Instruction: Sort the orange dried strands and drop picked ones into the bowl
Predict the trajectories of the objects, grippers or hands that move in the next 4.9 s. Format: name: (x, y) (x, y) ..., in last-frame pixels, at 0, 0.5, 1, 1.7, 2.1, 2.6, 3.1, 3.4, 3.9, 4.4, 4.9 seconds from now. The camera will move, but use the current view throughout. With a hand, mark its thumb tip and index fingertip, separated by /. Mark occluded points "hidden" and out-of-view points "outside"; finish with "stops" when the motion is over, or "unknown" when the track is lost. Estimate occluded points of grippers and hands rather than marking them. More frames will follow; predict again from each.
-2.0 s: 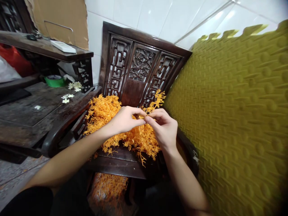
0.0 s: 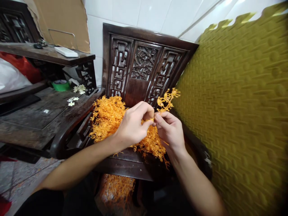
orange branched sprig: (162, 110) (162, 111) (156, 110) (155, 119) (155, 125) (151, 124) (154, 127) (152, 126) (151, 127) (171, 123) (169, 126)
handful of orange florets: hidden hidden hidden hidden hidden hidden hidden hidden hidden (156, 141) (138, 116)
left hand: (150, 120)/(149, 119) (152, 121)/(150, 109) (145, 114)/(146, 109) (164, 124)/(148, 111) (151, 118)/(147, 122) (151, 122)/(140, 126) (156, 125)/(151, 125) (156, 125)/(148, 125) (152, 122)/(142, 125) (163, 137)/(148, 143) (142, 114)/(147, 111)
right hand: (155, 116)/(156, 117) (153, 113)/(156, 114) (154, 117)/(154, 114) (149, 120)/(154, 129) (152, 120)/(153, 116) (151, 118)/(154, 119) (154, 119)/(155, 118) (154, 116)/(154, 119) (153, 117)/(153, 121) (171, 106)/(176, 116) (172, 114)/(172, 121)

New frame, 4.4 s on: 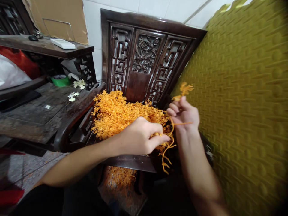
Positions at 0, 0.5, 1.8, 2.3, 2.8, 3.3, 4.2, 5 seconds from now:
orange branched sprig: (173, 117) (171, 120) (161, 118) (167, 130) (160, 127) (161, 172) hidden hidden
handful of orange florets: (158, 135) (139, 110) hidden (137, 117) (131, 110) (125, 104) (38, 198) hidden
left hand: (165, 131)/(150, 137) (144, 108)/(149, 105) (161, 120)/(156, 117) (153, 105)/(143, 112) (160, 110)/(152, 116) (129, 82)/(126, 101) (49, 180)/(45, 177) (117, 139)/(112, 144)
right hand: (175, 99)/(179, 109) (175, 107)/(175, 115) (160, 111)/(159, 114) (175, 113)/(175, 124) (155, 118)/(157, 124) (164, 170)/(171, 180) outside/(136, 204) (115, 161)/(112, 164)

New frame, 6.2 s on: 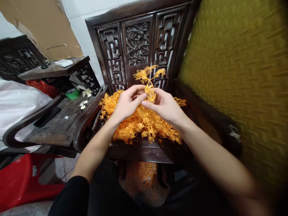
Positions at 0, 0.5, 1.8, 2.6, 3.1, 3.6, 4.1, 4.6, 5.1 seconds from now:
orange branched sprig: (148, 93) (160, 98) (151, 115) (179, 114) (159, 102) (139, 140) (144, 147) (168, 130) (171, 120)
small bunch of orange florets: hidden hidden hidden hidden hidden hidden hidden (132, 128) (130, 120)
left hand: (147, 95)/(147, 89) (137, 103)/(139, 104) (142, 96)/(134, 90) (173, 106)/(188, 102) (142, 98)/(142, 87) (142, 136)/(139, 123) (142, 129)/(134, 130) (133, 116)/(132, 128) (129, 117)/(126, 121)

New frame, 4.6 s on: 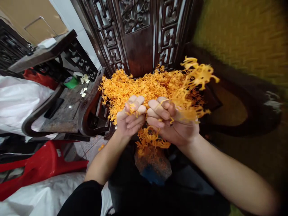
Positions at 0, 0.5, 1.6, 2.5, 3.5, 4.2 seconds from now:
orange branched sprig: (176, 105) (180, 93) (155, 117) (159, 116) (159, 112) (162, 119)
small bunch of orange florets: (133, 109) (129, 100) hidden hidden hidden hidden
left hand: (131, 94)/(133, 110) (127, 96)/(125, 101) (147, 103)/(143, 107) (154, 110)/(152, 116) (150, 97)/(148, 98) (138, 92)/(139, 90)
right hand: (164, 106)/(168, 113) (171, 91)/(173, 96) (147, 105)/(152, 104) (155, 93)/(157, 101) (147, 106)/(149, 111) (149, 101)/(149, 108)

